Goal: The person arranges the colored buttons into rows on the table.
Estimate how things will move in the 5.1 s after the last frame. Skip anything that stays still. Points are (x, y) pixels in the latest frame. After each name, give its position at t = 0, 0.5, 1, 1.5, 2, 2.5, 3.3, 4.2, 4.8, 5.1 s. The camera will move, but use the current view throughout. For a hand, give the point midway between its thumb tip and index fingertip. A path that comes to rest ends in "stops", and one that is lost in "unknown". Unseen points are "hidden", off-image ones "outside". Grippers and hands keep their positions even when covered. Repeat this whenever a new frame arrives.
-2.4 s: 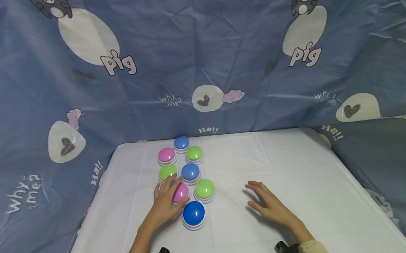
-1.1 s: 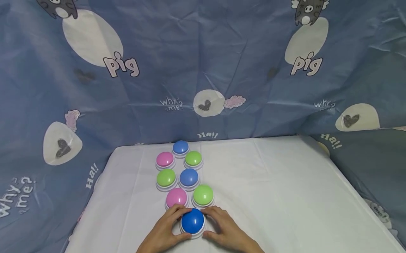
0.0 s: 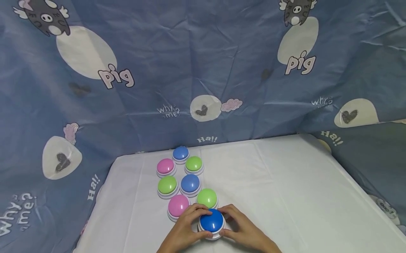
dark blue button: (211, 222) (217, 211) (215, 185) (217, 167) (220, 159) stops
left hand: (209, 224) (213, 213) (209, 187) (213, 168) (217, 159) (216, 158) (216, 158) (209, 176) (209, 202) (207, 204)
right hand: (214, 221) (219, 210) (217, 184) (220, 168) (221, 159) (221, 157) (221, 158) (224, 170) (215, 196) (212, 200)

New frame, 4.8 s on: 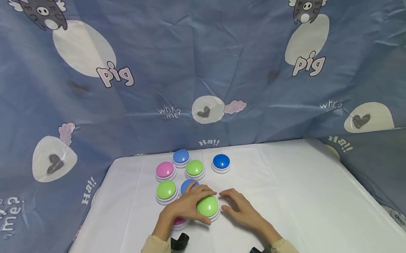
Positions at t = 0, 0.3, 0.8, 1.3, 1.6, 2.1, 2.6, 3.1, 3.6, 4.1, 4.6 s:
green button: (207, 207) (208, 209) (209, 208) (207, 207) (208, 205) (212, 199) (219, 188) (230, 176) (242, 169) (244, 164) (243, 159)
left hand: (210, 210) (208, 211) (209, 211) (207, 207) (208, 205) (209, 201) (216, 189) (224, 177) (234, 171) (236, 169) (238, 168)
right hand: (217, 202) (213, 207) (214, 206) (212, 204) (211, 205) (214, 199) (219, 189) (230, 177) (243, 171) (245, 166) (245, 163)

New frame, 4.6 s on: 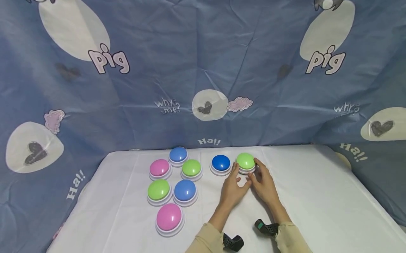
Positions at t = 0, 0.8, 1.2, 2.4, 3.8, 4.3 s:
left hand: (240, 172) (240, 174) (240, 175) (235, 180) (173, 183) (174, 187)
right hand: (247, 166) (249, 168) (250, 169) (247, 173) (199, 197) (195, 196)

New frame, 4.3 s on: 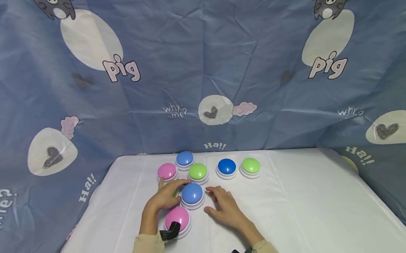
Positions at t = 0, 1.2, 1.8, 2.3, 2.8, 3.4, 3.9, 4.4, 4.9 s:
light blue button: (192, 194) (197, 195) (213, 181) (234, 166) (255, 158) (273, 163) (276, 165) stops
left hand: (181, 190) (189, 195) (203, 182) (224, 167) (245, 161) (261, 169) (269, 173) stops
right hand: (201, 198) (200, 197) (215, 182) (237, 167) (259, 160) (276, 167) (280, 168) stops

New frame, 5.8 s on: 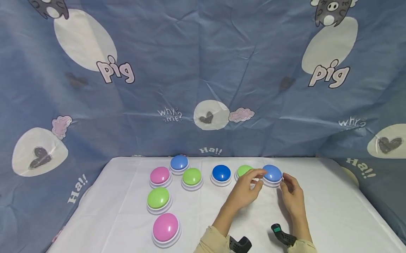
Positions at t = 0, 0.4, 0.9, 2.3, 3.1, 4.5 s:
pink button: (166, 228) (166, 228) (166, 228) (167, 230) (179, 224) (220, 186)
left hand: (260, 177) (232, 193) (183, 202) (165, 232) (178, 223) (213, 187)
right hand: (279, 177) (271, 171) (220, 186) (169, 229) (177, 225) (219, 189)

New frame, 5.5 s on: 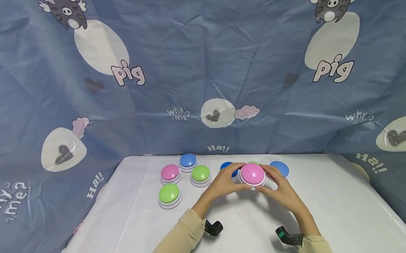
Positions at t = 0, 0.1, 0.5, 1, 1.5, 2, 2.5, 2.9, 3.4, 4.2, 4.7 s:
pink button: (252, 174) (256, 173) (266, 170) (278, 165) (290, 164) (300, 165) (304, 169) (307, 170) (305, 171) stops
left hand: (245, 175) (249, 174) (260, 170) (270, 166) (281, 164) (288, 166) (296, 170) (300, 173) stops
right hand: (253, 176) (257, 175) (268, 172) (281, 169) (294, 168) (302, 169) (306, 173) stops

